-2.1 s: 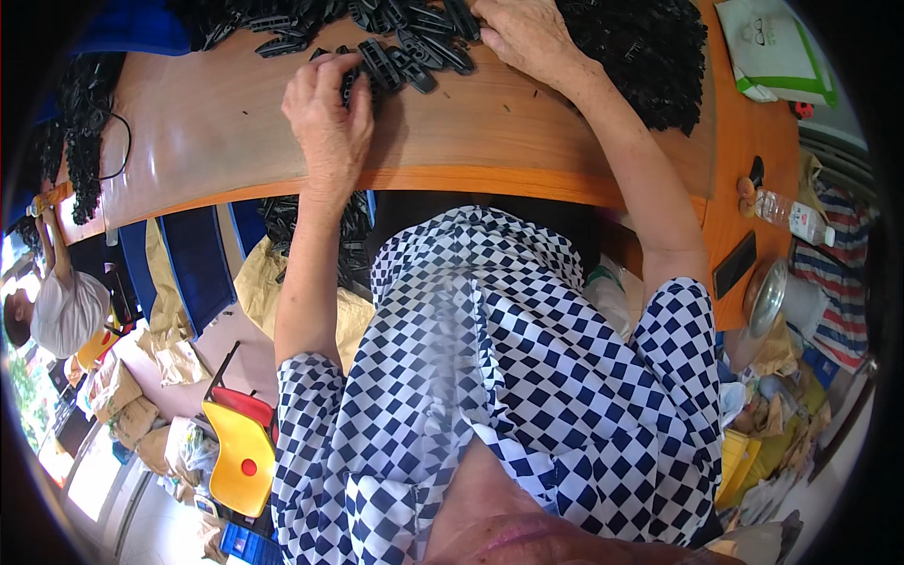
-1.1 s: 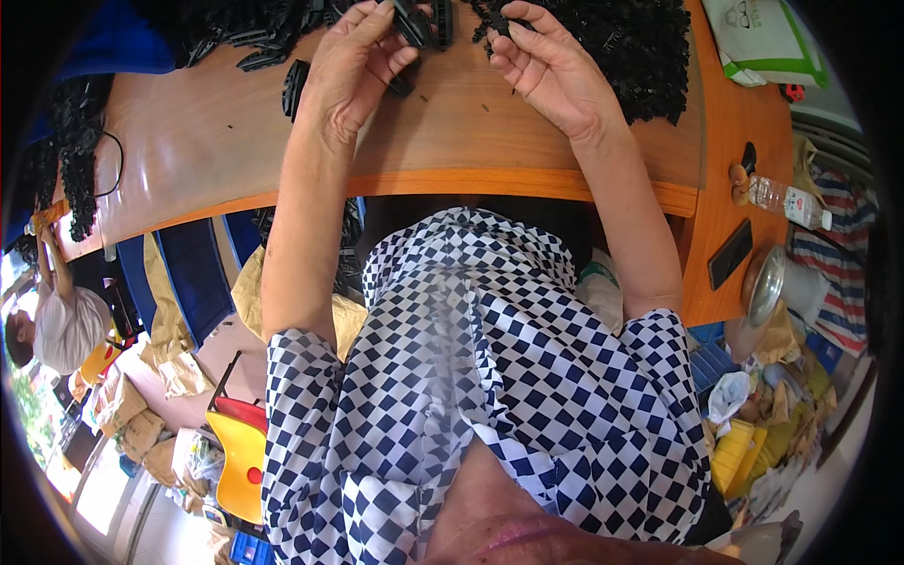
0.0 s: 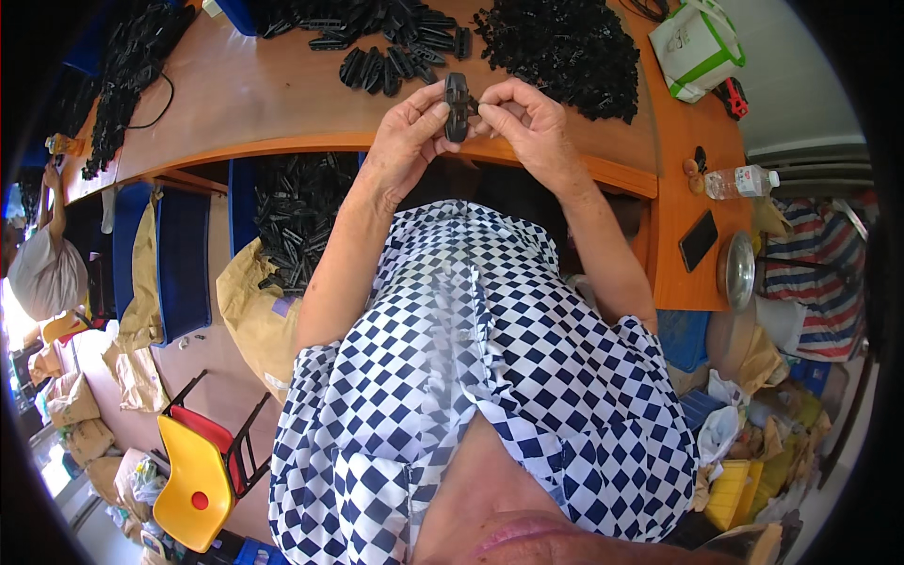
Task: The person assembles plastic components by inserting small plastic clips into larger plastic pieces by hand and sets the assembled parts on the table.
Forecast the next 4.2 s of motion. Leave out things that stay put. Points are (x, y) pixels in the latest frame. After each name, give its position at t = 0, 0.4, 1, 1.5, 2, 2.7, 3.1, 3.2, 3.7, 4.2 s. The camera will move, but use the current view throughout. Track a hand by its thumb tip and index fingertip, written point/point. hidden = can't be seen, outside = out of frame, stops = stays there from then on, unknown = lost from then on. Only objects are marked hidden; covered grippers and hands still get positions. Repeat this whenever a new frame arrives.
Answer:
black oblong plastic piece: (456, 107) (460, 138) (457, 139) (478, 148) (419, 107) (427, 102) (431, 99) (436, 115) (449, 142) (445, 144)
black oblong plastic piece: (462, 44) (462, 44) (462, 44) (462, 44) (462, 44) (471, 60) (476, 68) (479, 72) (479, 85) (475, 91)
small black plastic clip: hidden hidden hidden hidden hidden hidden hidden (517, 111) (493, 97) hidden
left hand: (444, 102)/(458, 85) (458, 132)/(470, 116) (469, 161)/(465, 124) (489, 173)/(479, 125) (453, 97)/(446, 92) (459, 67)/(455, 51) (461, 64)/(460, 65) (458, 73)/(466, 75) (468, 101)/(472, 90) (472, 111)/(470, 96)
right hand: (486, 106)/(485, 108) (482, 141)/(484, 135) (464, 143)/(464, 118) (477, 154)/(468, 133) (512, 239)/(536, 213) (536, 129)/(542, 118) (524, 117)/(528, 107) (521, 110)/(520, 104) (503, 98)/(495, 100) (487, 105)/(488, 105)

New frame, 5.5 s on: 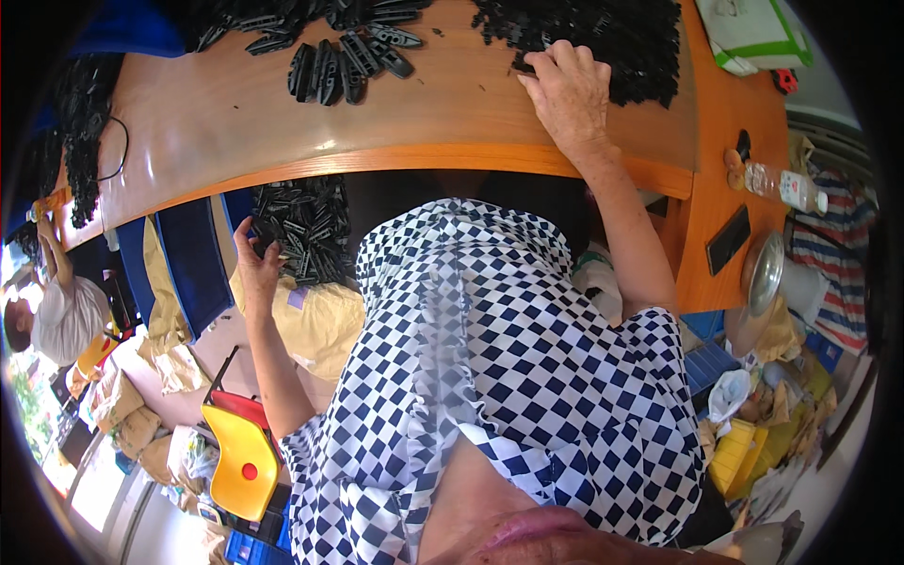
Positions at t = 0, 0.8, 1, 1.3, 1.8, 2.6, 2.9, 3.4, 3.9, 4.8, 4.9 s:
black oblong plastic piece: hidden (417, 7) (417, 7) (413, 5) (446, 48) (466, 113) (464, 115) (466, 75) (479, 102) (438, 97) (436, 97)
black oblong plastic piece: hidden hidden hidden hidden (392, 24) (392, 24) (392, 24) (392, 24) (392, 24) (404, 1) (402, 2)
small black plastic clip: hidden (517, 69) (508, 70) (492, 64) (481, 49) hidden hidden hidden hidden hidden hidden
left hand: (276, 241)/(252, 215) (385, 35)/(397, 28) (387, 37)/(397, 34) (397, 24)/(401, 14) (425, 45)/(445, 26) (474, 91)/(486, 77) (481, 121)/(491, 96) (464, 90)/(464, 54) (486, 133)/(479, 82) (388, 23)/(382, 11) (390, 22)/(384, 13)
right hand: (527, 78)/(534, 64) (522, 76)/(520, 71) (516, 78)/(511, 73) (501, 72)/(493, 65) (495, 51)/(486, 44) (497, 107)/(488, 96) (495, 112)/(488, 101) (482, 73)/(479, 52) (469, 111)/(462, 99) (514, 55)/(519, 48) (514, 53)/(518, 46)

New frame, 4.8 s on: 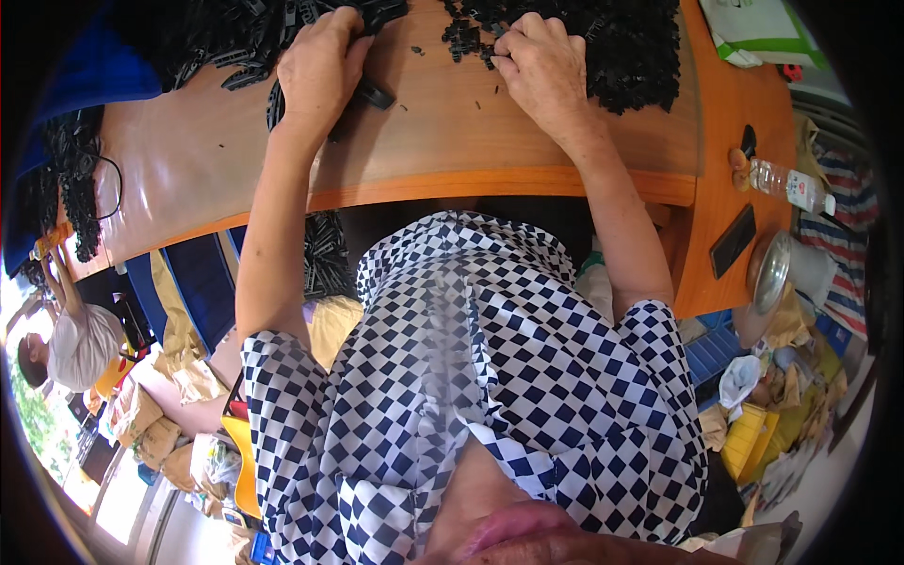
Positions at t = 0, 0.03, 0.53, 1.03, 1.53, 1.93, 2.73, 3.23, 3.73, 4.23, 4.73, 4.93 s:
black oblong plastic piece: (420, 113) (419, 113) (396, 113) (401, 115) (418, 126) (419, 119) (409, 119) (408, 121) (406, 124) (408, 140) (376, 198) (338, 218)
black oblong plastic piece: (376, 16) (373, 17) (421, 63) (431, 86) (449, 125) (449, 96) (427, 84) (423, 90) (423, 93) (428, 104) (394, 164) (345, 192)
left hand: (363, 37)/(356, 25) (366, 36)/(358, 27) (406, 62)/(415, 51) (427, 79)/(436, 69) (454, 117)/(456, 99) (457, 124)/(453, 95) (449, 117)/(416, 64) (449, 121)/(419, 68) (448, 125)/(419, 68) (448, 133)/(420, 84) (413, 190)/(385, 142) (360, 215)/(327, 172)
right hand: (497, 57)/(502, 49) (497, 55)/(501, 47) (458, 58)/(447, 53) (460, 96)/(461, 89) (463, 109)/(464, 103) (461, 96)/(455, 84) (448, 89)/(450, 81) (444, 99)/(447, 88) (448, 102)/(445, 97) (428, 115)/(420, 90) (393, 173)/(389, 162) (388, 164)/(385, 139)

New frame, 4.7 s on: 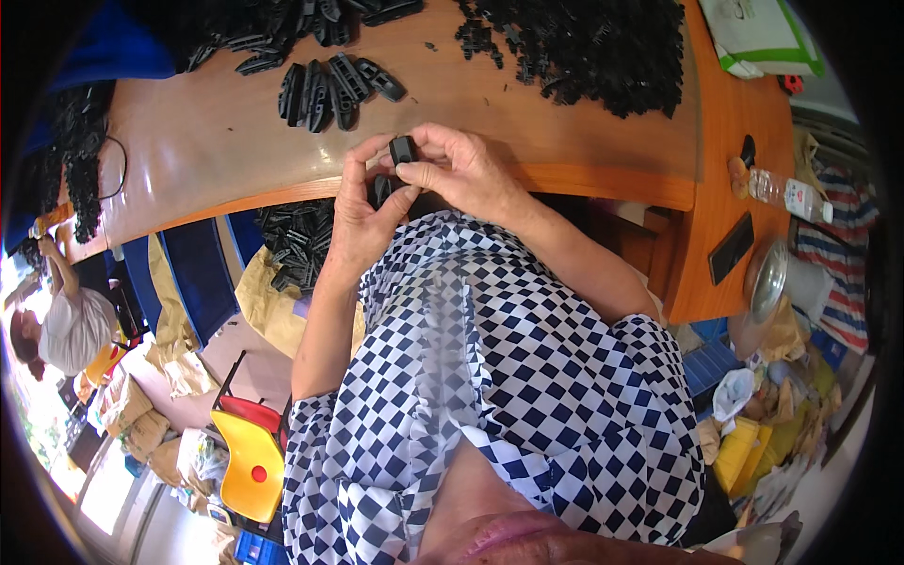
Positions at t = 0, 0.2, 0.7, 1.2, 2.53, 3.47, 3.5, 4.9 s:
black oblong plastic piece: (381, 189) (341, 208) hidden hidden hidden hidden hidden hidden
black oblong plastic piece: (404, 154) (361, 177) hidden hidden hidden hidden hidden hidden
black oblong plastic piece: hidden hidden hidden hidden (377, 112) (430, 113) (430, 113) hidden
left hand: (420, 185)/(395, 134) (364, 206)/(334, 160) (226, 242)/(213, 225) (274, 105)/(270, 83) (363, 122)/(380, 99) (453, 140)/(438, 102) (455, 141)/(439, 103) (384, 65)/(398, 52)
right hand: (401, 165)/(398, 154) (397, 156)/(396, 131) (521, 35)/(530, 22) (515, 14)/(518, 5) (424, 111)/(425, 109) (443, 125)/(447, 117) (442, 126)/(447, 115) (498, 57)/(510, 48)

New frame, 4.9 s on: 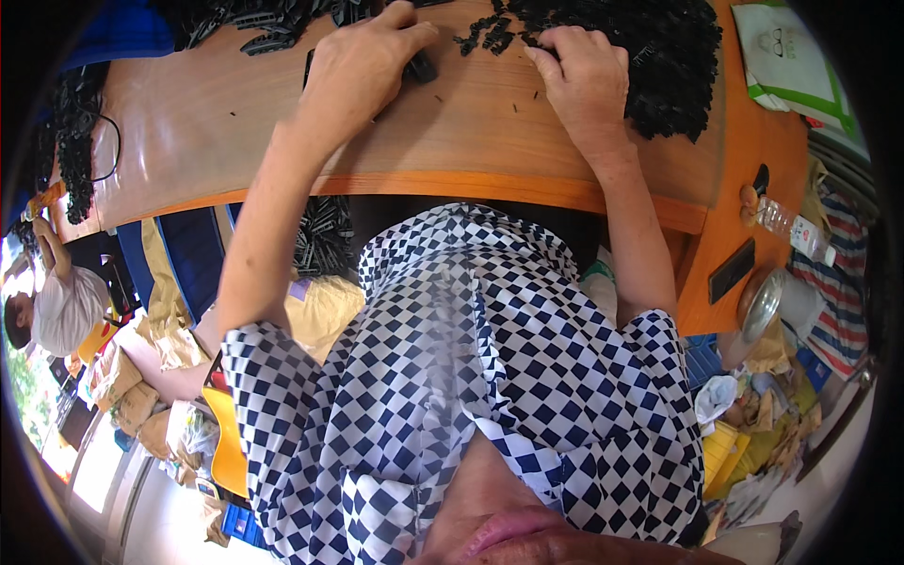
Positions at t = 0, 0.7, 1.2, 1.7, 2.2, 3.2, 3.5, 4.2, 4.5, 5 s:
black oblong plastic piece: hidden (417, 25) (452, 81) (465, 86) (460, 108) hidden hidden hidden hidden hidden
black oblong plastic piece: (420, 65) (451, 26) (475, 71) (483, 71) (485, 81) hidden hidden hidden hidden hidden
black oblong plastic piece: (372, 65) (372, 65) (372, 65) (372, 65) (372, 65) (372, 65) (372, 65) (427, 33) (471, 61) (469, 81)
small black plastic clip: hidden (532, 61) (495, 66) hidden hidden hidden hidden hidden hidden hidden
small black plastic clip: hidden hidden hidden hidden hidden (470, 39) outside (523, 50) (504, 53) hidden
left hand: (407, 48)/(423, 36) (467, 34)/(458, 22) (504, 97)/(483, 45) (502, 99)/(471, 34) (499, 117)/(489, 57) (263, 259)/(253, 229) (326, 127)/(334, 104) (424, 37)/(435, 21) (457, 54)/(480, 40) (456, 71)/(478, 52)
right hand: (527, 52)/(541, 44) (542, 65)/(532, 61) (510, 68)/(500, 61) (501, 78)/(497, 71) (480, 97)/(485, 68) (490, 33)/(486, 30) (480, 2)/outside (530, 52)/(524, 43) (511, 62)/(505, 54) (501, 97)/(497, 89)

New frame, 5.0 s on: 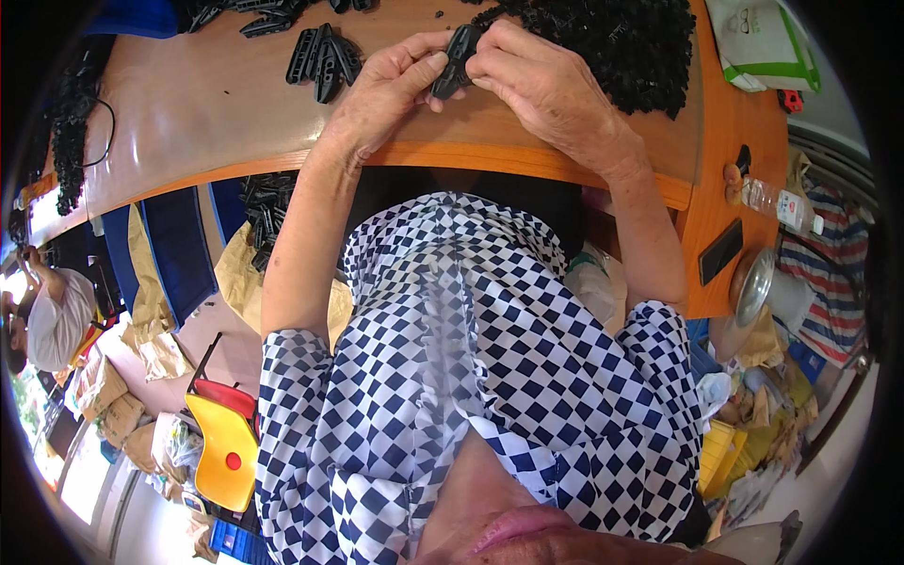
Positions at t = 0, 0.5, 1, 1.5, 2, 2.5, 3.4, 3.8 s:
black oblong plastic piece: (455, 62) (443, 90) (419, 58) (410, 76) (411, 80) (410, 77) (208, 118) (213, 98)
bunch of black oblong plastic pieces: (322, 61) (322, 61) (322, 61) (322, 61) (322, 61) (322, 61) (322, 61) (329, 6)
left hand: (442, 56)/(464, 40) (461, 111)/(464, 69) (436, 88)/(421, 40) (436, 108)/(409, 54) (439, 107)/(413, 59) (437, 102)/(412, 58) (234, 126)/(209, 97) (217, 117)/(208, 82)
right hand: (486, 80)/(482, 71) (477, 94)/(471, 88) (428, 74)/(437, 54) (427, 75)/(429, 76) (431, 88)/(433, 84) (432, 86)/(432, 73) (329, 119)/(305, 86) (360, 5)/outside

